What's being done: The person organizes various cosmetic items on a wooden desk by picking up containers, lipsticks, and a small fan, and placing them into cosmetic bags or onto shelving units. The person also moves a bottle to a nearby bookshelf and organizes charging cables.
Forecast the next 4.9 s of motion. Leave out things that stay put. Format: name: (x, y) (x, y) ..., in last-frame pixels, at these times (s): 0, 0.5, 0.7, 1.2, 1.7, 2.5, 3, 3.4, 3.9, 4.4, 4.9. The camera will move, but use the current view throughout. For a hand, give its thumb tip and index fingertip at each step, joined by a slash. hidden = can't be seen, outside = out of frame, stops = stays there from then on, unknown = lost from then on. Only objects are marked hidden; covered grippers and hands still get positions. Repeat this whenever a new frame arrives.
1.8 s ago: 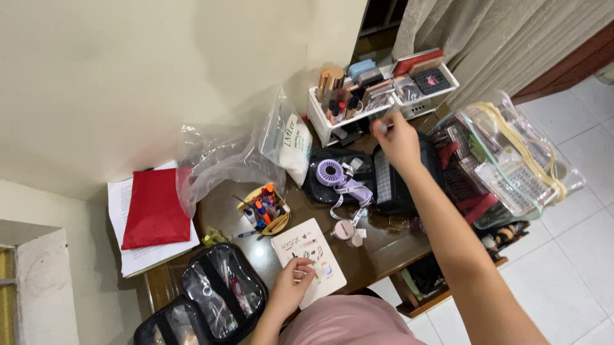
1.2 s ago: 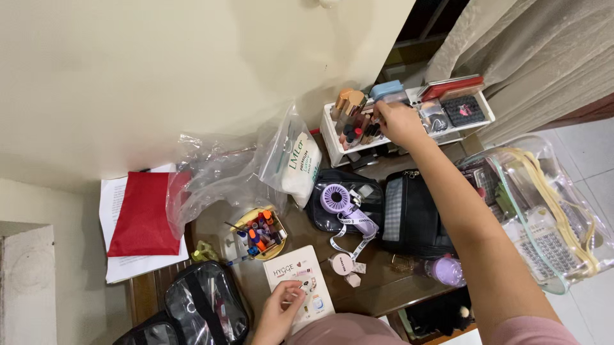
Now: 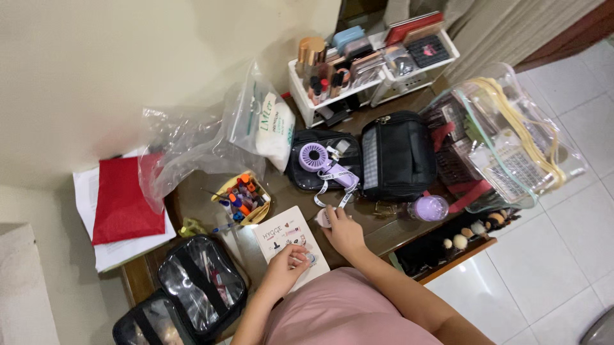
round pale pink powder jar: (324, 218) (333, 216) (371, 155) (395, 34) (398, 42) (391, 44) stops
small beige foundation bottle: (338, 227) (338, 227) (338, 227) (340, 208) (336, 207) (343, 211) (341, 150) (355, 142) (418, 53) (417, 36) (405, 37)
left hand: (308, 264)/(305, 252) (328, 251)/(316, 212) (342, 247)/(328, 212) (343, 231)/(346, 210) (342, 227)/(344, 209) (340, 217)/(342, 206) (329, 146)/(337, 142) (368, 140)/(357, 130) (358, 164)/(344, 138) (334, 197)/(333, 186) (317, 198)/(326, 204)
right hand: (323, 231)/(328, 206) (329, 226)/(340, 201) (369, 165)/(383, 143) (395, 38)/(413, 11) (398, 41)/(412, 22) (417, 77)/(426, 48) (425, 77)/(418, 51) (366, 153)/(359, 123) (416, 60)/(427, 45) (410, 38)/(422, 26) (397, 85)/(397, 82)

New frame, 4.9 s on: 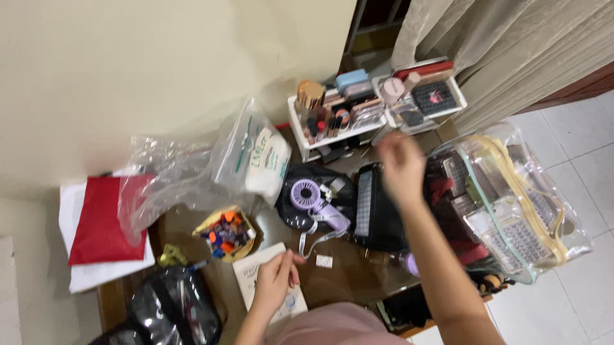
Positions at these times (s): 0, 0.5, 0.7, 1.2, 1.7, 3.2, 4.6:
purple handheld fan with lanyard: (317, 203) (317, 203) (312, 215) (315, 213) (267, 292) (183, 278) (170, 288)
short black charging cable: hidden hidden hidden hidden hidden (264, 344) (252, 330)
left hand: (294, 257)/(304, 263) (300, 306)/(298, 275) (260, 327)/(259, 305) (261, 339)/(243, 308) (255, 315)/(259, 293) outside/(131, 326) (103, 317)/(135, 296)
right hand: (386, 150)/(386, 147) (310, 277)/(290, 288) (321, 246)/(327, 228) (315, 239)/(325, 220) outside/(279, 302) (254, 330)/(257, 344) (251, 309)/(239, 321)

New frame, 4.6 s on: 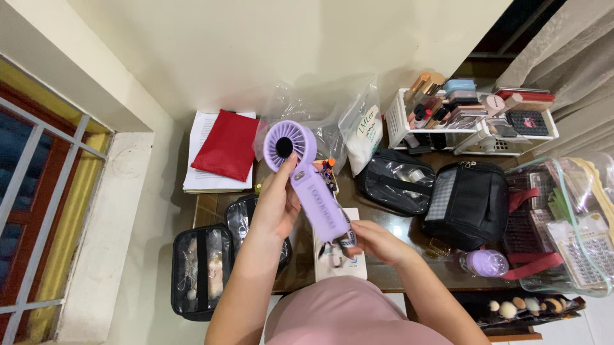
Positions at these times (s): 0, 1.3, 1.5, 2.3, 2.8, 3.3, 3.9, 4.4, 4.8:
purple handheld fan with lanyard: (304, 177) (295, 194) (280, 183) (341, 269) outside outside outside outside outside
short black charging cable: (347, 241) hidden hidden (416, 331) outside outside outside outside outside
left hand: (290, 158)/(305, 157) (280, 176)/(303, 185) (258, 168)/(281, 176) (325, 300)/(384, 266) outside outside outside outside outside
right hand: (353, 223)/(336, 232) (329, 249)/(324, 245) (333, 268)/(335, 273) (416, 323)/(388, 295) outside outside outside outside outside

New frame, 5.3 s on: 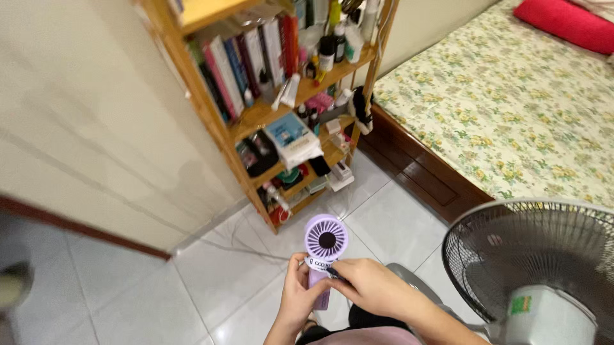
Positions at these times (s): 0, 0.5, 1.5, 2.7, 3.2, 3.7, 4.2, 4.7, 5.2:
purple handheld fan with lanyard: (323, 261) (397, 195) (478, 66) (467, 86) (380, 241) outside outside outside hidden
short black charging cable: (336, 274) (432, 165) hidden hidden hidden hidden hidden hidden hidden
left hand: (329, 280)/(315, 253) (401, 214)/(391, 193) (493, 85)/(463, 66) (483, 102)/(453, 90) (408, 253)/(367, 245) outside outside outside unknown
right hand: (329, 285)/(337, 278) (435, 175)/(422, 164) outside outside (412, 242)/(389, 216) outside outside unknown

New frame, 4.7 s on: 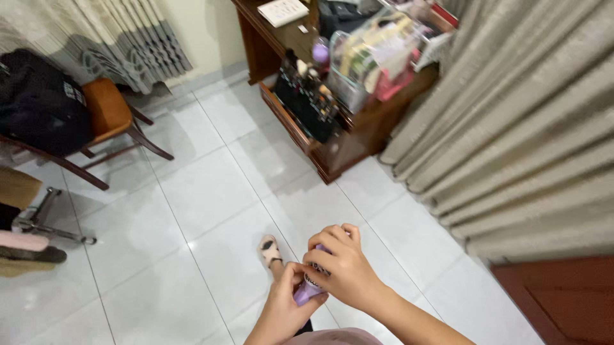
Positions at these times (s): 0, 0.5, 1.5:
purple handheld fan with lanyard: (315, 275) (207, 91) outside
left hand: (326, 294)/(312, 273) (207, 101)/(202, 94) outside
right hand: (304, 271)/(307, 265) (218, 95)/(231, 74) outside

